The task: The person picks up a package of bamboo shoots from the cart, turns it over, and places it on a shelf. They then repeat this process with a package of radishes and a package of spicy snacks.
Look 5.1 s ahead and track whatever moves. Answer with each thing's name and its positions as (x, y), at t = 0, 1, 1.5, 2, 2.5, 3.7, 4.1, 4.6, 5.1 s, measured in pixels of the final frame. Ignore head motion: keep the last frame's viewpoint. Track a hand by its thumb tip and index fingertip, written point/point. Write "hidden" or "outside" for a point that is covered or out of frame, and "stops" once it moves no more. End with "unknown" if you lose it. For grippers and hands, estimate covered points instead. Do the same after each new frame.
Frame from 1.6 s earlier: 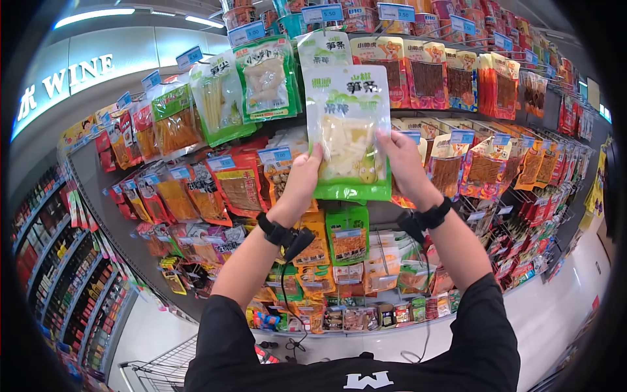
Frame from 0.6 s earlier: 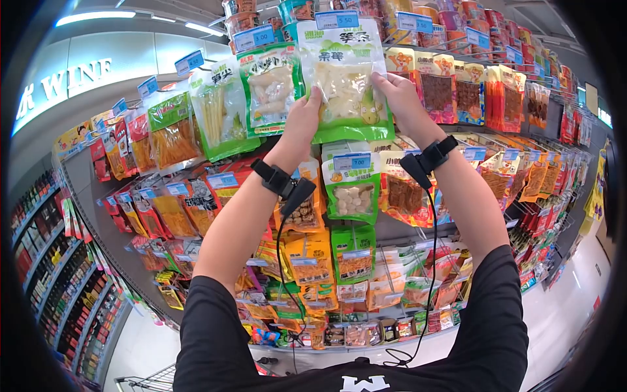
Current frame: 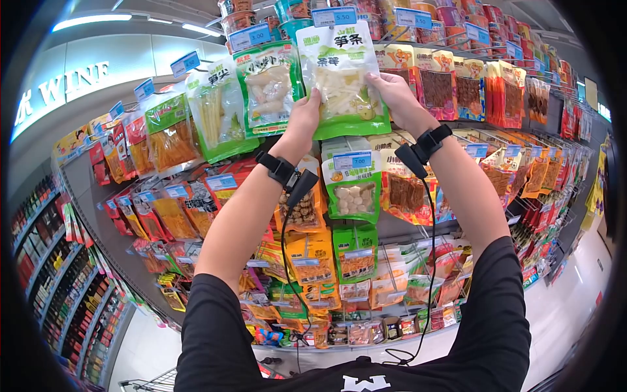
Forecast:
wire shopping cart: (157, 384) (157, 384) (157, 384) (157, 384) (157, 384) (157, 384) (157, 384) (157, 384) outside
left hand: (316, 88)/(330, 99) (305, 82)/(318, 95) (314, 90)/(327, 101) (322, 124)/(316, 121) (323, 133)/(312, 123) outside outside outside outside
right hand: (367, 74)/(360, 81) (353, 27)/(353, 32) (356, 39)/(357, 43) (352, 40)/(356, 48) (355, 43)/(362, 51) (415, 315)/(415, 314) (414, 391)/(417, 391) (380, 380)/(381, 381) outside

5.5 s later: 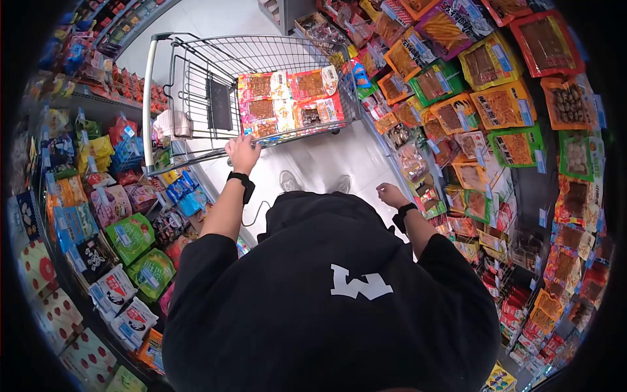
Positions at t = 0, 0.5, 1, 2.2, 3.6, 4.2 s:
wire shopping cart: (253, 96) (368, 142) (358, 184) (317, 262) (345, 243) (325, 233)
left hand: (258, 145)/(252, 140) (270, 182)/(263, 180) (278, 217)/(273, 215) (308, 268)/(303, 260) (335, 274)/(328, 273) (330, 272)/(323, 271)
right hand: (380, 191)/(378, 190) (393, 184)/(391, 183) (371, 172)/(361, 163) (390, 220)/(387, 218) (401, 230)/(401, 225) (398, 230)/(397, 225)

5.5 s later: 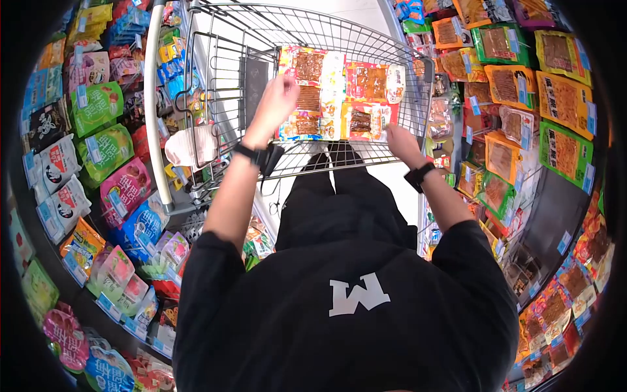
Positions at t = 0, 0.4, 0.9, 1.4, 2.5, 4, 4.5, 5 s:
red spicy snack package with tiger: (311, 66) (311, 66) (310, 73) (313, 73) (357, 30) (520, 148) (529, 164) (528, 171)
left hand: (297, 88)/(293, 84) (298, 72)/(287, 66) (291, 75)/(276, 71) (299, 74)/(295, 68) (338, 88)/(341, 62) (528, 263)/(536, 236) (535, 256)/(542, 236) (528, 266)/(538, 246)
right hand: (389, 134)/(387, 131) (331, 84)/(331, 86) (340, 79)/(334, 88) (329, 74)/(326, 73) (423, 88)/(411, 67) (549, 232)/(542, 220) (549, 232)/(545, 222) (549, 238)/(544, 230)

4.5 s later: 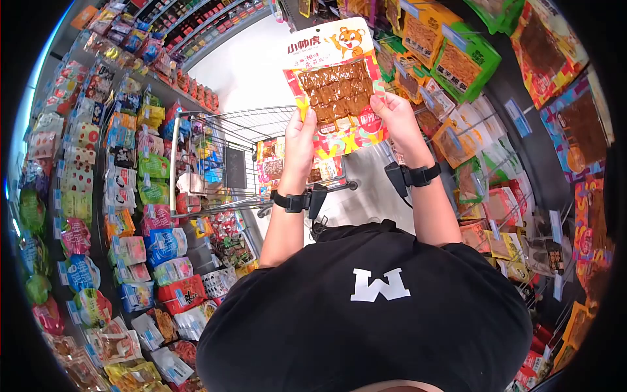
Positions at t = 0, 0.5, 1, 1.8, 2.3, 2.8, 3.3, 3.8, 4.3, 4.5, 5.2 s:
red spicy snack package with tiger: (335, 89) (328, 95) (334, 79) (340, 90) (338, 93) (341, 84) (336, 75) (358, 79) (396, 72) (421, 72) (395, 83)
left hand: (312, 110)/(317, 98) (302, 118)/(300, 102) (311, 118)/(291, 97) (307, 96)/(319, 85) (302, 96)/(317, 81) (303, 87)/(319, 73) (301, 80)/(315, 66) (328, 84)/(331, 75) (346, 79)/(349, 74) (381, 79)/(384, 65) (372, 76)/(385, 73)
right hand: (371, 97)/(363, 98) (366, 96)/(356, 99) (367, 93)/(357, 97) (379, 96)/(366, 87) (380, 97)/(364, 90) (386, 91)/(370, 80) (383, 81)/(366, 73) (401, 88)/(385, 77) (428, 91)/(418, 85) (440, 93)/(435, 88) (414, 119)/(430, 115)

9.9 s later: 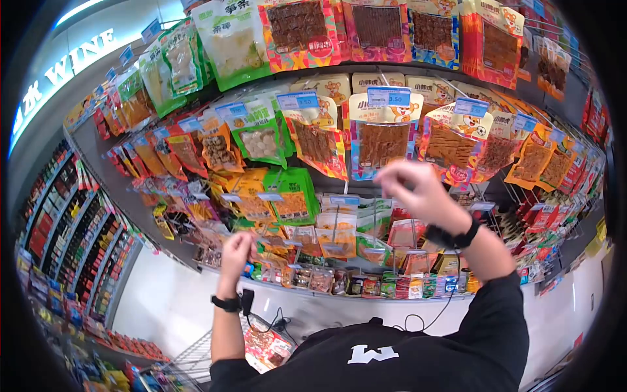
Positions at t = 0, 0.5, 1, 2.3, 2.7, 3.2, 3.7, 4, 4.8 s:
wire shopping cart: (245, 348) (245, 348) (245, 348) (192, 391) (205, 389) (219, 388) (231, 384) (236, 382) (254, 385)
left hand: (249, 238)/(255, 241) (278, 382)/(280, 386) outside outside outside outside outside outside (261, 382)/(264, 382)
right hand: (386, 181)/(380, 179) (372, 287)/(370, 287) (359, 342)/(364, 343) (288, 361)/(284, 362) (293, 355)/(290, 356) (299, 348)/(296, 350) (306, 346)/(301, 348) (303, 343)/(302, 346) (272, 357)/(275, 355)

